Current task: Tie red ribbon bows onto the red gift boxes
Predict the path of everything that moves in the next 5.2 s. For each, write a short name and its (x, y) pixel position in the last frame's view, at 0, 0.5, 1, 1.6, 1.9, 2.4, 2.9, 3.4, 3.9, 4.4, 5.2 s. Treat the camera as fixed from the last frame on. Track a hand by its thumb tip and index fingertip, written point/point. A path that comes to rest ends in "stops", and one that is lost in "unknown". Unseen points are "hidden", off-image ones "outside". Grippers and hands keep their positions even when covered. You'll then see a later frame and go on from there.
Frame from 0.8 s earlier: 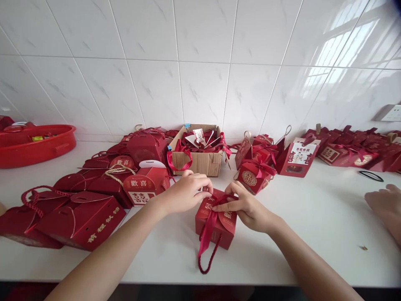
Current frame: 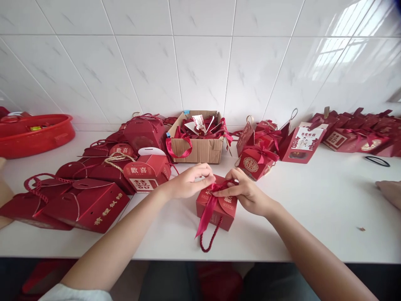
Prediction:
red gift box with double-happiness label: (217, 205) (217, 204) (216, 207) (214, 210) (214, 210) (214, 211) (212, 215) (212, 217) (211, 214) (212, 217) (215, 219)
red satin ribbon bow: (214, 191) (216, 191) (217, 186) (222, 188) (223, 189) (218, 189) (220, 192) (220, 196) (219, 195) (220, 198) (224, 199)
left hand: (217, 178)/(211, 189) (212, 181)/(207, 187) (219, 179)/(205, 188) (223, 186)/(200, 187) (221, 189)/(200, 189) (215, 181)/(201, 186) (220, 191)/(195, 191) (219, 197)/(195, 194) (219, 196)/(193, 191) (220, 201)/(194, 192) (224, 202)/(198, 193)
right hand: (231, 186)/(212, 196) (232, 185)/(214, 194) (228, 180)/(225, 177) (230, 178)/(233, 175) (234, 176)/(238, 170) (231, 175)/(235, 186) (228, 183)/(236, 189) (228, 186)/(236, 191) (231, 186)/(243, 191) (232, 184)/(243, 189) (235, 186)/(247, 193)

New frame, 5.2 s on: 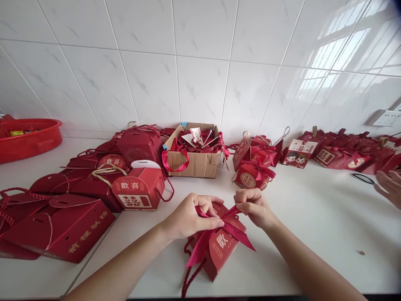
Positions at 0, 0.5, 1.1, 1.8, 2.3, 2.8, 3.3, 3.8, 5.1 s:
red gift box with double-happiness label: (215, 245) (213, 244) (242, 221) (251, 180) (284, 167) (267, 165) (264, 161) (257, 162) (257, 163)
red satin ribbon bow: (224, 221) (219, 224) (251, 203) (254, 168) (285, 159) (267, 156) (265, 150) (257, 150) (259, 152)
red gift box with round gold emblem and bow: (253, 177) (253, 177) (253, 177) (279, 173) (311, 167) (296, 161) stops
left hand: (225, 225)/(196, 215) (212, 200)/(207, 215) (217, 201)/(216, 197) (207, 189)/(211, 193) (211, 195)/(214, 195) (214, 199)/(215, 196) (214, 200)/(215, 195) (214, 201)/(214, 195) (186, 173)/(184, 164)
right hand: (236, 206)/(248, 214) (252, 260)/(258, 206) (249, 239)/(257, 206) (248, 190)/(256, 174) (279, 169)/(290, 162) (261, 166)/(271, 158) (256, 167)/(269, 154) (252, 168)/(262, 155) (234, 182)/(231, 175)

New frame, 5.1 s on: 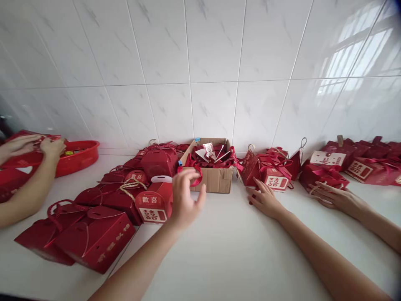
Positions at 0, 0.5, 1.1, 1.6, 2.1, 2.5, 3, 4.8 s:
red gift box with gold lettering and rope handles: (159, 162) (157, 160) (232, 211) (233, 215) (226, 218) stops
left hand: (201, 187)/(198, 178) (168, 154)/(144, 148) (235, 219)/(227, 189) (235, 192)/(225, 201) (231, 200)/(210, 208) (201, 181)/(186, 189) (202, 199)/(193, 202) (229, 225)/(231, 210)
right hand: (249, 197)/(246, 190) (253, 193)/(250, 194) (251, 193)/(251, 192) (242, 191)/(238, 193) (238, 195)/(239, 197) (264, 181)/(255, 185) (239, 212)/(238, 194) unknown

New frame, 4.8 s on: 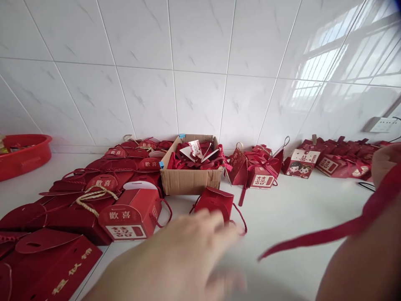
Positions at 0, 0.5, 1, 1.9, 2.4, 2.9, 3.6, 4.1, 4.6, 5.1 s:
red gift box with gold lettering and rope handles: (214, 207) (216, 227) (206, 235) (206, 235) (204, 234) (203, 235) (202, 237) (202, 233) (215, 232) (215, 233)
long red satin ribbon: hidden (294, 219) (255, 213) (245, 230) (246, 229) (239, 234) (227, 241) (227, 206) (240, 207) (231, 223)
left hand: (223, 246)/(224, 223) (211, 237)/(222, 209) (237, 191)/(243, 181) (220, 187)/(223, 179) (207, 202)/(208, 201) (205, 212)/(206, 212) (207, 195)/(206, 202) (200, 213)/(186, 210) (205, 207)/(198, 206) (201, 200)/(198, 197)

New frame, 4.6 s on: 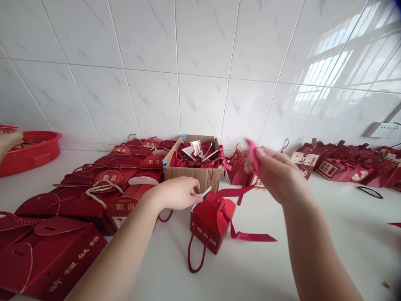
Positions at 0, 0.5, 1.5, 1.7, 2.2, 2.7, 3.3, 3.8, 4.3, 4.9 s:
long red satin ribbon: (232, 193) (225, 210) (210, 207) (212, 210) (201, 192) (231, 213) (233, 209) (237, 207) (239, 201) (241, 201)
left hand: (203, 199)/(197, 199) (200, 193)/(197, 191) (195, 197)/(187, 199) (195, 193)/(189, 199) (160, 135)/(163, 140) (190, 166)/(189, 157) (196, 209)/(193, 209) (203, 213)/(193, 216) (203, 201)/(199, 195) (201, 192)/(183, 197)
right hand: (255, 152)/(254, 167) (207, 191)/(222, 198) (201, 195)/(210, 204) (205, 190)/(209, 199) (233, 218)/(237, 214) (235, 224)/(240, 219) (245, 209)/(259, 212) (248, 195)/(255, 204) (252, 200)/(248, 192) (257, 192)/(270, 199)

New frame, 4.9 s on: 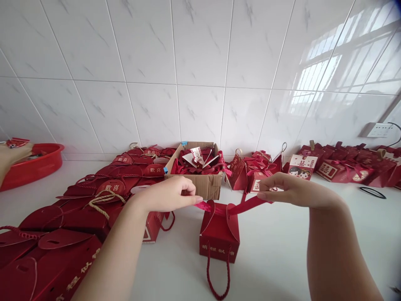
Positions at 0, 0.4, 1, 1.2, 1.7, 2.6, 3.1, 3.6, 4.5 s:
red gift box with gold lettering and rope handles: (219, 232) (219, 232) (219, 232) (219, 232) (216, 235) (212, 257) (207, 259) (203, 261) (205, 243)
long red satin ribbon: (242, 207) (244, 197) (241, 177) (235, 164) (237, 165) (239, 174) (235, 176) (232, 175) (236, 173)
left hand: (203, 199)/(185, 204) (203, 177)/(202, 188) (198, 162)/(211, 160) (204, 170)/(213, 152) (205, 165)/(202, 153) (200, 160)/(200, 157) (189, 152)/(182, 154) (193, 157)/(193, 146) (195, 163)/(198, 144)
right hand: (258, 197)/(271, 204) (255, 176)/(251, 186) (292, 163)/(242, 166) (267, 172)/(236, 158) (262, 165)/(241, 152) (263, 169)/(247, 160) (256, 177)/(243, 163) (253, 177)/(240, 161) (257, 170)/(247, 157)

